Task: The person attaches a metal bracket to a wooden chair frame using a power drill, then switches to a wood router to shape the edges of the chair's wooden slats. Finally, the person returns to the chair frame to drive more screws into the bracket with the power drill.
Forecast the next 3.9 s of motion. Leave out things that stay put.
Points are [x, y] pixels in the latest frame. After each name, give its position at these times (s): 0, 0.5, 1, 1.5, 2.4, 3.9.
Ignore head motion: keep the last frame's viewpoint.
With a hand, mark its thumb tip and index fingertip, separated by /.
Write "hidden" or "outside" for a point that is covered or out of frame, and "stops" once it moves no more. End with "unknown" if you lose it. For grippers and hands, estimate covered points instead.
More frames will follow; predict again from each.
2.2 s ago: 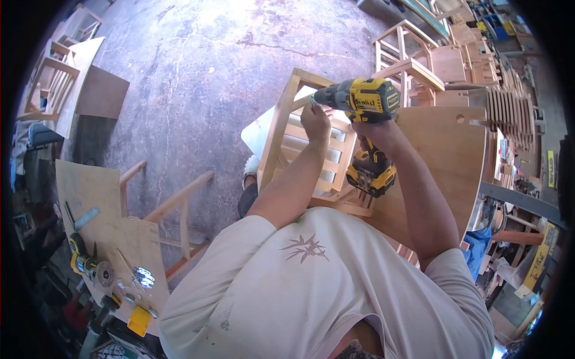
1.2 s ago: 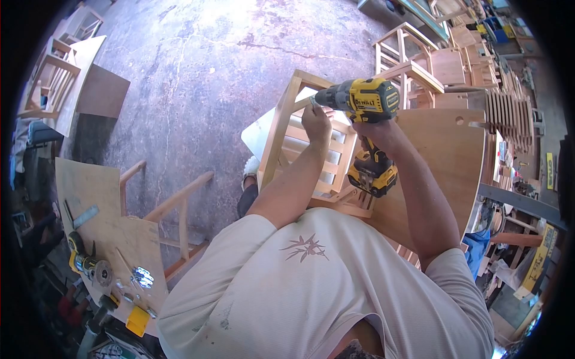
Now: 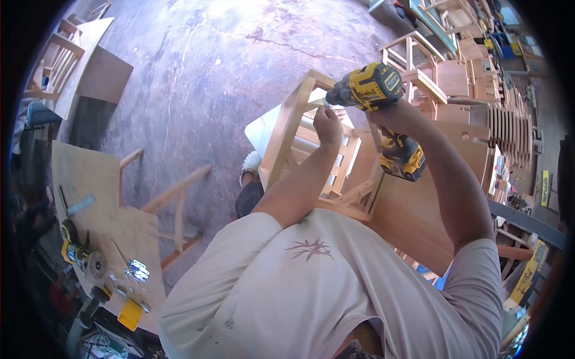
yellow and black cordless drill: [370, 90] [361, 91] [359, 90] [410, 68] [390, 202] [357, 244]
yellow and black battery pack: [402, 163] [401, 160] [406, 157] [418, 169] [339, 261] [309, 284]
small metal bracket: [325, 104] [325, 104] [329, 104] [345, 106] [305, 165] [310, 173]
left hand: [329, 105]/[335, 108] [331, 105]/[337, 111] [327, 107]/[331, 104] [350, 108]/[352, 110] [303, 167]/[301, 165] [309, 173]/[312, 174]
right hand: [371, 116]/[371, 116] [367, 114]/[364, 108] [369, 115]/[368, 113] [406, 101]/[402, 97] [368, 219]/[368, 214] [333, 258]/[333, 254]

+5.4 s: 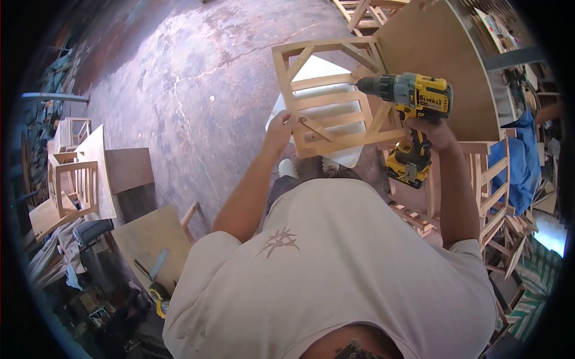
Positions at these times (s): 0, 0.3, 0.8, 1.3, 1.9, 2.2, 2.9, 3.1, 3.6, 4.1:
yellow and black cordless drill: [415, 95] [420, 97] [419, 102] [418, 105] [419, 103] [420, 99] [408, 99] [412, 100] [411, 105] [408, 105]
yellow and black battery pack: [407, 171] [410, 169] [415, 167] [415, 167] [415, 165] [415, 160] [401, 163] [399, 164] [389, 160] [384, 157]
small metal bracket: [289, 119] hidden hidden hidden hidden hidden hidden [303, 99] [316, 97] [324, 92]
wooden chair frame with corner braces: [332, 99] [332, 99] [332, 99] [332, 99] [329, 98] [333, 92] [327, 85] stops
left hand: [295, 117]/[298, 119] [295, 120]/[296, 121] [307, 127]/[309, 131] [312, 111]/[305, 112] [298, 136]/[297, 147] [294, 120]/[293, 133] [280, 113]/[283, 111] [309, 101]/[312, 95] [319, 95]/[321, 94] [326, 92]/[326, 90]
right hand: [409, 123]/[406, 115] [414, 123]/[411, 117] [415, 127]/[413, 121] [413, 132]/[410, 123] [414, 128]/[412, 121] [417, 123]/[414, 119] [401, 125]/[398, 120] [402, 128]/[401, 123] [399, 128]/[399, 121] [393, 128]/[394, 118]

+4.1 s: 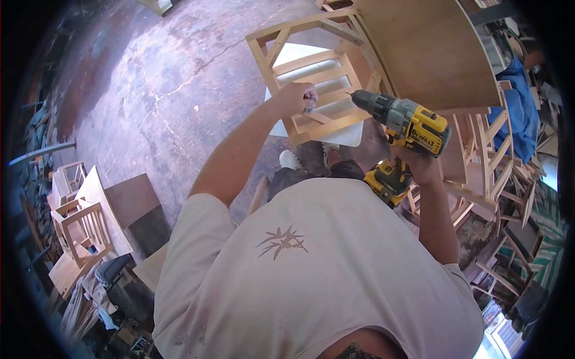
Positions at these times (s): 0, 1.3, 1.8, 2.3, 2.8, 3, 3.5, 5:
yellow and black cordless drill: [411, 124] [353, 130] [207, 334] [192, 334] [194, 325] [184, 310] stops
yellow and black battery pack: [386, 186] [389, 208] [298, 326] [273, 353] outside outside outside outside
yellow and silver compact router: [208, 332] [208, 332] [208, 332] [208, 332] [208, 332] [208, 332] [208, 332] outside
small metal bracket: [309, 105] [284, 230] [282, 339] [276, 338] stops
left hand: [311, 104]/[311, 102] [296, 237]/[277, 231] [285, 343]/[282, 341] outside/[255, 357] outside outside outside outside
right hand: [395, 150]/[395, 136] [380, 182]/[364, 174] [241, 347]/[238, 343] [216, 351]/[214, 346] [215, 343]/[216, 338] [197, 325]/[204, 324] [215, 357]/[205, 340] outside

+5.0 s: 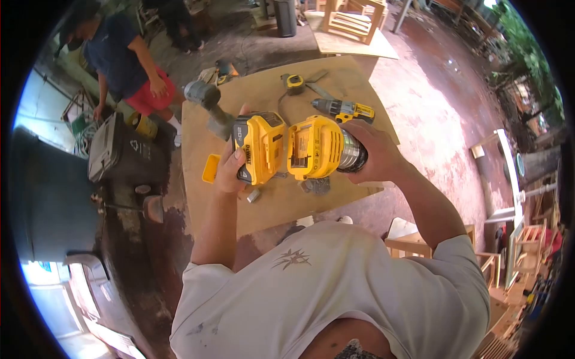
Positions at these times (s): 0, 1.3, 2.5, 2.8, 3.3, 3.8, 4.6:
yellow and black battery pack: [259, 148] [296, 129] [328, 159] [415, 114] [509, 204] [510, 240] [490, 269]
yellow and silver compact router: [331, 149] [347, 169] [365, 183] [418, 167] [480, 234] [483, 258] [469, 268]
left hand: [238, 152]/[249, 114] [291, 116]/[288, 98] [323, 151]/[320, 134] [405, 152]/[402, 141] [490, 227]/[495, 224] [489, 269]/[494, 254] [468, 274]/[482, 266]
right hand: [347, 169]/[343, 125] [364, 190]/[356, 147] [377, 205]/[378, 172] [411, 193]/[423, 164] [473, 248]/[478, 230] [477, 262]/[492, 258] [469, 263]/[480, 267]

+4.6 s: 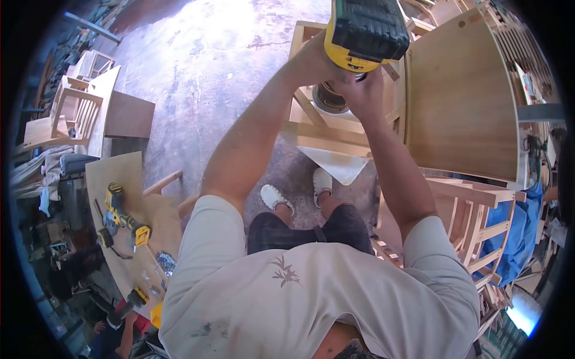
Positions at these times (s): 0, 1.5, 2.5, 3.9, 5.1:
yellow and black battery pack: [370, 27] [367, 23] [340, 10] [328, 13] [317, 22]
yellow and silver compact router: [345, 72] [338, 76] [328, 70] [324, 71] [320, 79]
left hand: [354, 81]/[356, 41] [358, 83]/[341, 38] [332, 69]/[313, 32] [340, 78]/[327, 51] [329, 85]/[322, 54]
right hand: [329, 77]/[356, 47] [340, 98]/[331, 51] [317, 96]/[330, 51] [312, 100]/[336, 49] [307, 104]/[337, 55]

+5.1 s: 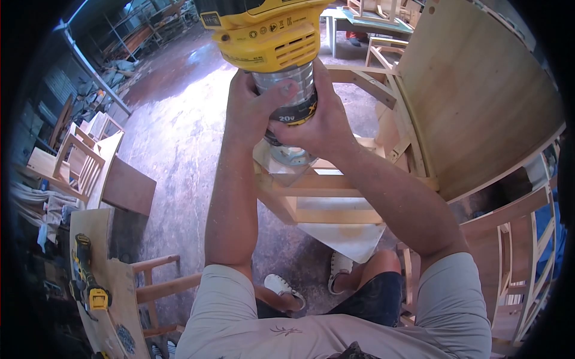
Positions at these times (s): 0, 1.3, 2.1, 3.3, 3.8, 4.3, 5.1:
yellow and silver compact router: [285, 88] [278, 95] [274, 98] [265, 104] stops
left hand: [294, 86]/[283, 59] [283, 90]/[273, 60] [278, 86]/[271, 53] [270, 90]/[264, 54] [272, 93]/[265, 56] [278, 91]/[269, 55] [275, 88]/[268, 54]
right hand: [273, 128]/[301, 55] [263, 130]/[292, 59] [254, 133]/[279, 69] [249, 140]/[270, 78] [251, 139]/[271, 78] [255, 137]/[275, 76] [251, 141]/[269, 78]

